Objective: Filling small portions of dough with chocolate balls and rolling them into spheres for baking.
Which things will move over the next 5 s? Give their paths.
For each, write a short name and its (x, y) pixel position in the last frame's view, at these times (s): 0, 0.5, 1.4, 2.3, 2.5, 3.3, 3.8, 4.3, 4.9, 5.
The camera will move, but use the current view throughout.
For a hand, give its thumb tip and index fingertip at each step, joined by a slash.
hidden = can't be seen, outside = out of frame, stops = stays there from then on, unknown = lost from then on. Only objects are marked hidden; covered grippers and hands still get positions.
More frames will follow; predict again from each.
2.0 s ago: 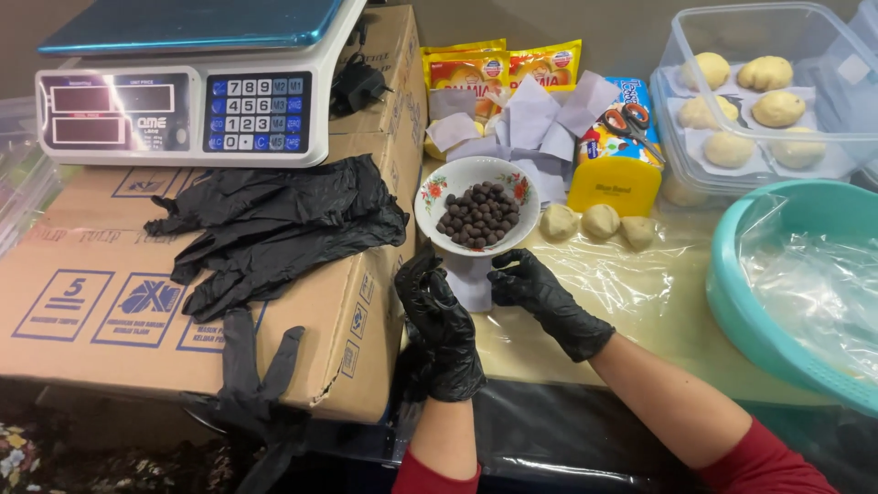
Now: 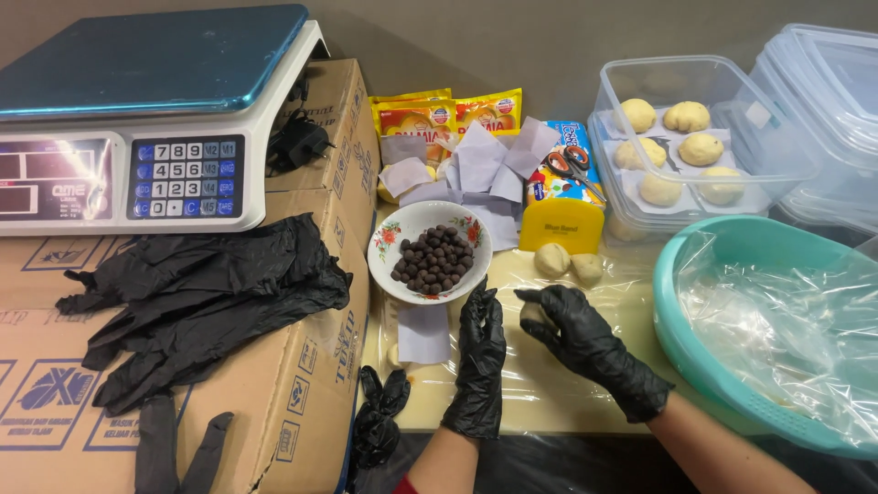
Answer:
pale dough portion: (535, 318) hidden hidden (531, 337) (536, 341) (544, 329) (534, 340) (525, 343) (524, 352) (522, 353)
left hand: (484, 326)/(493, 300) (505, 312)/(502, 292) (515, 337)/(513, 300) (529, 345)/(513, 311) (537, 351)/(529, 329) (536, 321)/(529, 293) (529, 355)/(523, 308) (545, 367)/(505, 304) (548, 381)/(505, 306) (544, 380)/(505, 307)
right hand: (525, 322)/(521, 291) (528, 367)/(519, 323) (536, 373)/(526, 329) (541, 347)/(536, 311) (536, 351)/(532, 321) (552, 322)/(547, 298) (534, 366)/(532, 316) (524, 370)/(520, 313) (532, 364)/(512, 324) (523, 381)/(510, 329)

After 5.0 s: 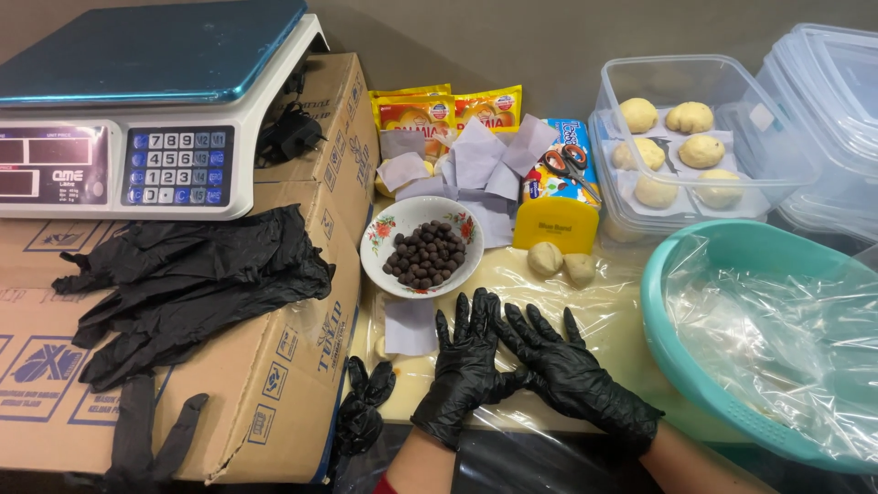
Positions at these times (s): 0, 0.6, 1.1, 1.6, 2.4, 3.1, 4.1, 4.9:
pale dough portion: (508, 349) (511, 349) (532, 344) (530, 339) (530, 314) hidden (527, 310) (513, 318)
left hand: (530, 376)/(493, 302) (529, 374)/(492, 300) (550, 380)/(522, 310) (547, 397)/(506, 305) (539, 394)/(496, 305) (556, 355)/(538, 296) (541, 361)/(500, 292) (537, 361)/(494, 290)
right hand: (508, 377)/(498, 324) (512, 393)/(504, 330) (545, 334)/(538, 292) (530, 338)/(535, 309) (544, 315)/(542, 314) (536, 343)/(529, 306) (530, 303)/(517, 282) (509, 334)/(504, 286)

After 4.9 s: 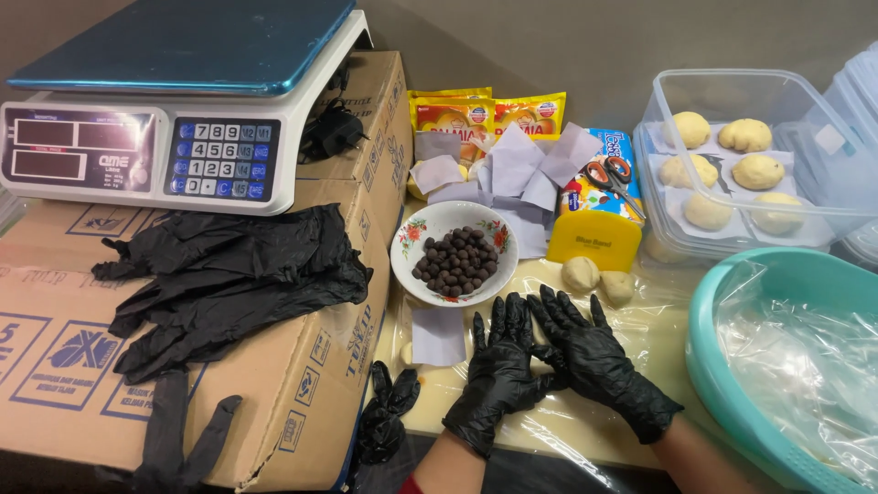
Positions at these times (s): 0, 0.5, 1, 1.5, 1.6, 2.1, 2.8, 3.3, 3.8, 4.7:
pale dough portion: (542, 332) (539, 337) (542, 338) (545, 336) (536, 344) (542, 338) (554, 331) (563, 327) stops
left hand: (565, 378)/(524, 301) (559, 381)/(522, 303) (555, 383)/(521, 306) (557, 383)/(523, 305) (552, 378)/(525, 305) (559, 382)/(524, 303) (567, 390)/(559, 335) (579, 391)/(548, 307) (565, 383)/(522, 300) (562, 380)/(521, 301)
right hand: (537, 348)/(534, 298) (543, 343)/(529, 307) (549, 353)/(534, 326) (538, 360)/(527, 320) (533, 370)/(525, 325) (540, 364)/(533, 320) (539, 371)/(539, 309) (564, 326)/(559, 293) (578, 300)/(564, 283) (556, 321)/(541, 295)

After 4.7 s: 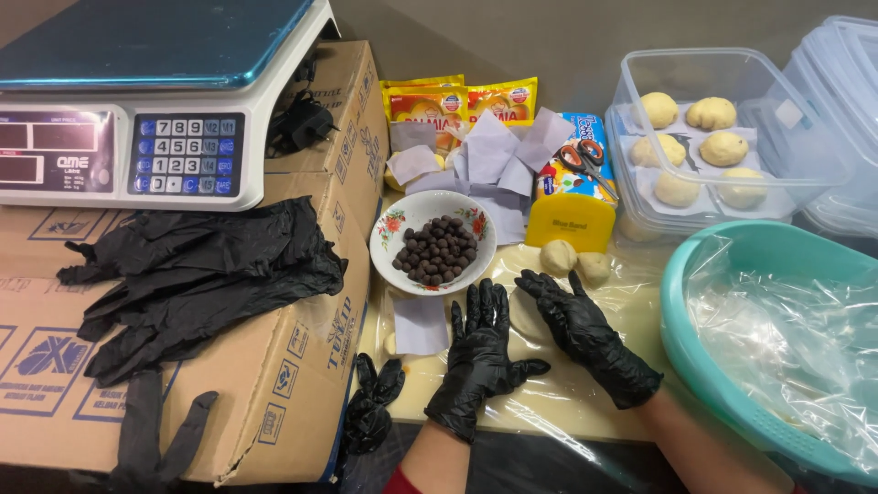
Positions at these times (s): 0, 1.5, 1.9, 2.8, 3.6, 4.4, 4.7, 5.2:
right hand: (536, 307)/(520, 282) (534, 320)/(524, 284) (542, 323)/(531, 286) (534, 357)/(526, 301) (525, 389)/(517, 320) (540, 358)/(526, 318) (546, 372)/(536, 333) (567, 356)/(557, 323)

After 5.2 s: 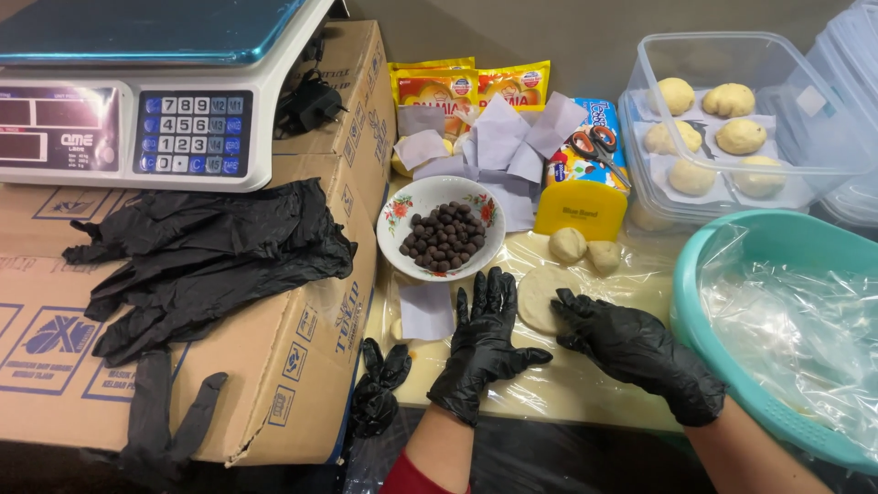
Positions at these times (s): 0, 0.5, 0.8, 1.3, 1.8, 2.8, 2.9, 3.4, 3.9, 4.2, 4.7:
pale dough portion: (550, 299) (550, 299) (551, 300) (550, 297) (544, 300) (535, 308) (535, 309) (537, 307) (533, 310) (535, 309) (539, 304)
right hand: (575, 342)/(565, 309) (572, 329)/(571, 292) (568, 303)/(566, 276) (562, 292)/(546, 264) (526, 315)/(522, 269) (519, 342)/(513, 293) (520, 341)/(513, 293) (527, 327)/(518, 280) (525, 330)/(512, 301) (532, 320)/(516, 297) (538, 315)/(519, 288)

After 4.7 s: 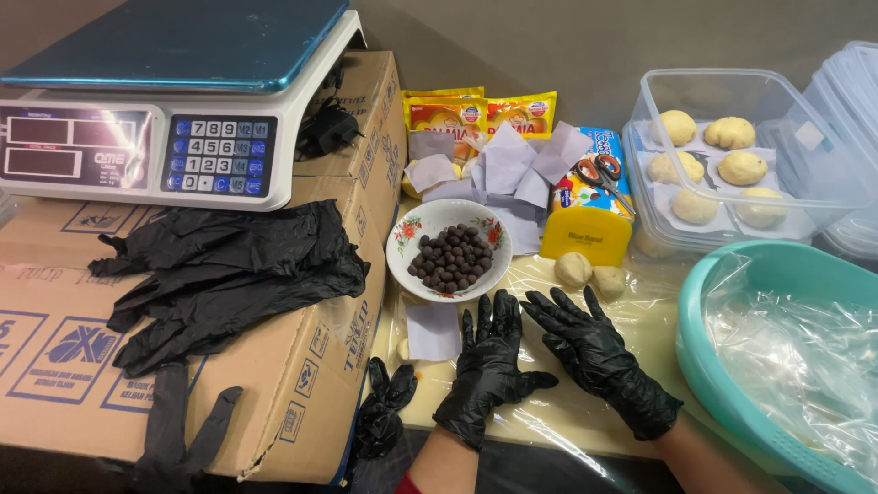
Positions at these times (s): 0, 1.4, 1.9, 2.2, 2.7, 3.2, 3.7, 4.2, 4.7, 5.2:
left hand: (550, 385)/(516, 302) (554, 376)/(512, 298) (551, 377)/(516, 300) (554, 376)/(521, 299) (557, 376)/(516, 299) (553, 367)/(515, 300) (538, 342)/(515, 298) (543, 346)/(517, 297) (554, 378)/(510, 298) (551, 376)/(516, 299)
right hand: (542, 337)/(523, 309) (547, 326)/(542, 284) (540, 331)/(537, 287) (540, 335)/(539, 287) (544, 343)/(545, 291) (555, 327)/(547, 286) (541, 318)/(536, 278) (533, 330)/(518, 300) (533, 344)/(518, 303) (533, 355)/(519, 310)

